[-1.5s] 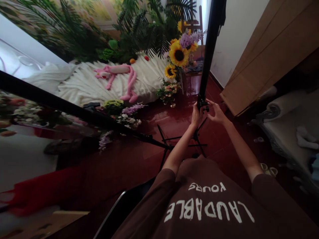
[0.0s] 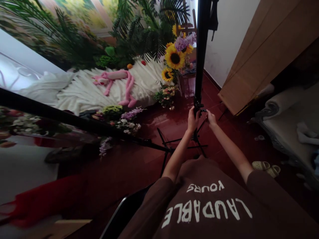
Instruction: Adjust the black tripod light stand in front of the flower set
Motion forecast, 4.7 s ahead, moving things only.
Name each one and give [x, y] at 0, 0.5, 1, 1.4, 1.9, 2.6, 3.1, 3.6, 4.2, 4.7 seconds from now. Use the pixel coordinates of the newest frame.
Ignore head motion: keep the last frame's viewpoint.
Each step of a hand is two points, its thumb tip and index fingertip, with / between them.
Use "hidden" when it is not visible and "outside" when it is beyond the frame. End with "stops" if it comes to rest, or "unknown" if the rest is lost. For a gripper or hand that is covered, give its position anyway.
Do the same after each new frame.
black tripod light stand: [117, 133] [117, 133] [110, 130] [116, 132] [116, 132] [115, 130] [114, 131] [102, 132] [111, 131] [117, 133]
left hand: [198, 112]/[196, 108] [153, 148]/[147, 150] [133, 139]/[138, 137] [133, 138]/[138, 137] [134, 138]/[137, 136] [134, 139]/[138, 137] [135, 138]/[138, 138] [137, 137]/[139, 136] [141, 136]/[135, 135] [141, 135]/[136, 135]
right hand: [205, 110]/[207, 115] [199, 132]/[201, 136] [176, 138]/[178, 141] [151, 138]/[149, 146] [147, 138]/[148, 141] [146, 139]/[148, 141] [149, 143]/[150, 140] [88, 139]/[75, 116] [114, 140]/[107, 126] [116, 144]/[109, 131]

